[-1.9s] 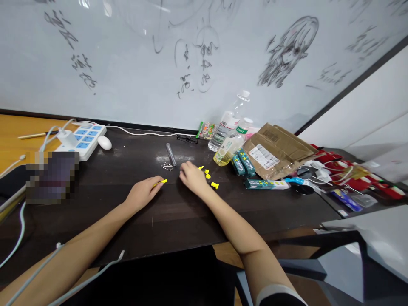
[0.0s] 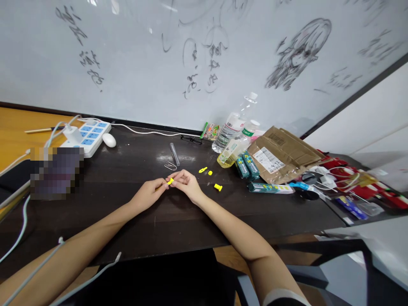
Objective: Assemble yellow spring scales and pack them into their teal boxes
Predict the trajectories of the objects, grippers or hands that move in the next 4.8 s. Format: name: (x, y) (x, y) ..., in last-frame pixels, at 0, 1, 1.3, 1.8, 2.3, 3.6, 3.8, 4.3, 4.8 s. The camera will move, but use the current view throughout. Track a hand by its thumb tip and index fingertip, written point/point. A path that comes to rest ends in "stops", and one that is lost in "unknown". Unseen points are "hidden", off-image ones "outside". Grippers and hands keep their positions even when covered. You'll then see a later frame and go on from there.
round yellow cap: (170, 181) (171, 182) (171, 183) (171, 184) (170, 185) (163, 185) (163, 185) (162, 187) (162, 188)
thin metal hook: (170, 166) (170, 166) (170, 166) (170, 166) (170, 166) (170, 166) (170, 166) (170, 166) (173, 176)
U-shaped wire handle: (170, 167) (170, 167) (170, 167) (170, 167) (170, 167) (170, 167) (170, 167) (170, 167) (171, 178)
right hand: (172, 184)/(177, 181) (172, 185)/(170, 179) (172, 187)/(169, 181) (171, 188)/(169, 183) (170, 190)/(168, 183) (198, 171)/(193, 168) (203, 169)/(199, 167) (176, 174)/(173, 168) (178, 176)/(177, 178)

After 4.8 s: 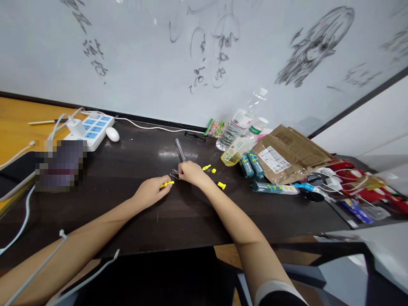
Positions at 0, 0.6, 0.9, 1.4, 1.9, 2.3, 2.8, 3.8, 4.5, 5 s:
thin metal hook: (177, 173) (175, 174) (175, 174) (175, 175) (175, 177) (176, 180) (175, 182) hidden hidden (173, 186)
left hand: (170, 185)/(168, 189) (173, 181)/(172, 180) (173, 181)/(167, 186) (175, 189)/(170, 191) (173, 188)/(166, 192) (172, 185)/(170, 191) (170, 184)/(169, 191) stops
right hand: (182, 173)/(180, 174) (173, 185)/(174, 185) (176, 179)/(177, 182) (170, 187)/(175, 185) (177, 188)/(179, 187) (176, 185)/(181, 187) (176, 185)/(177, 188) (172, 188)/(176, 190) stops

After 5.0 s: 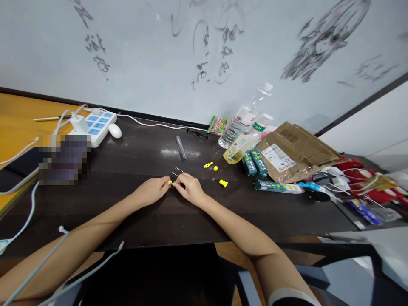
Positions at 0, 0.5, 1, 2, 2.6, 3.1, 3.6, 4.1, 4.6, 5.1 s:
left hand: (169, 183)/(168, 189) (170, 184)/(171, 189) (170, 184)/(170, 189) (172, 183)/(170, 185) (171, 183)/(169, 190) (173, 182)/(171, 188) (173, 179)/(172, 185) (171, 181)/(172, 188) (172, 184)/(171, 189) (171, 183)/(171, 182)

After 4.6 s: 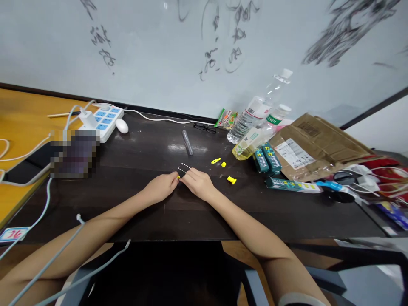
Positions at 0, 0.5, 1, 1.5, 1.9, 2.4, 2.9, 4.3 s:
yellow rod with spring: (177, 178) (177, 176) (176, 178) (177, 181) (175, 173) (174, 178) (179, 158) (169, 167)
round yellow cap: hidden hidden (175, 178) (176, 180) (175, 173) (182, 176) (194, 163) (172, 181)
left hand: (177, 179)/(176, 185) (177, 179)/(177, 177) (181, 178)/(180, 169) (184, 184)/(184, 171) (174, 175)/(178, 165) (177, 179)/(179, 171) (169, 161)/(159, 142) (173, 161)/(174, 157)
right hand: (181, 180)/(186, 183) (181, 176)/(185, 182) (183, 177)/(184, 173) (183, 178)/(176, 176) (190, 172)/(189, 168) (181, 182)/(178, 174) (192, 161)/(193, 162) (174, 182)/(170, 183)

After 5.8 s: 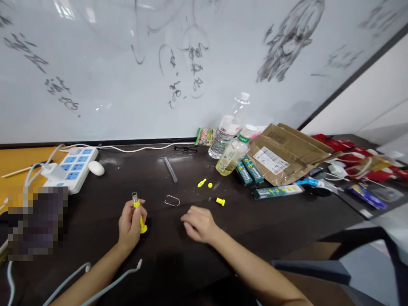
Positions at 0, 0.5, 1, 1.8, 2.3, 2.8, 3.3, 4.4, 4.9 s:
yellow rod with spring: (140, 215) (142, 213) (165, 220) (164, 216) (165, 213) (161, 221) (159, 227) (156, 235) (158, 235)
round yellow cap: (143, 229) (144, 226) (160, 238) (158, 233) hidden hidden hidden (151, 252) (152, 252)
thin metal hook: hidden hidden hidden (160, 242) (161, 239) (159, 243) (147, 262) (145, 270) (146, 269)
flat yellow pointer piece: (201, 183) (201, 183) (201, 183) (201, 183) (202, 183) (193, 181) (182, 203) (180, 210) (175, 210)
yellow cylindrical plug: (221, 201) (221, 201) (222, 203) (201, 197) stops
left hand: (139, 207)/(144, 203) (143, 208)/(145, 201) (170, 214)/(173, 211) (170, 209)/(172, 201) (169, 210)/(174, 202) (170, 209)/(174, 208) (169, 209)/(171, 212) (169, 210)/(167, 212) (170, 211)/(168, 212)
right hand: (182, 225)/(178, 228) (182, 214)/(185, 222) (222, 206)/(219, 201) (211, 186)/(207, 182) (208, 184)/(203, 180) (191, 184)/(195, 185) (180, 206)/(186, 203) (177, 213)/(174, 214) (176, 214)/(173, 216)

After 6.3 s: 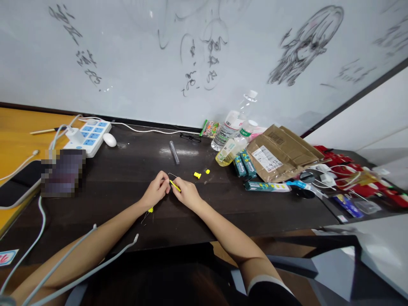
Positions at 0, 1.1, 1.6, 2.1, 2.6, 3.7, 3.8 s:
flat yellow pointer piece: (175, 186) (173, 184) (179, 183) (178, 178) (174, 175) stops
clear plastic tube: (174, 152) (174, 152) (174, 152) (174, 152) (174, 152) (185, 153) (186, 156)
right hand: (173, 186)/(173, 188) (172, 185)/(174, 184) (174, 184)/(177, 187) (177, 180)/(177, 178) (179, 179)/(178, 173) (180, 162)/(180, 164) (177, 167)/(178, 168)

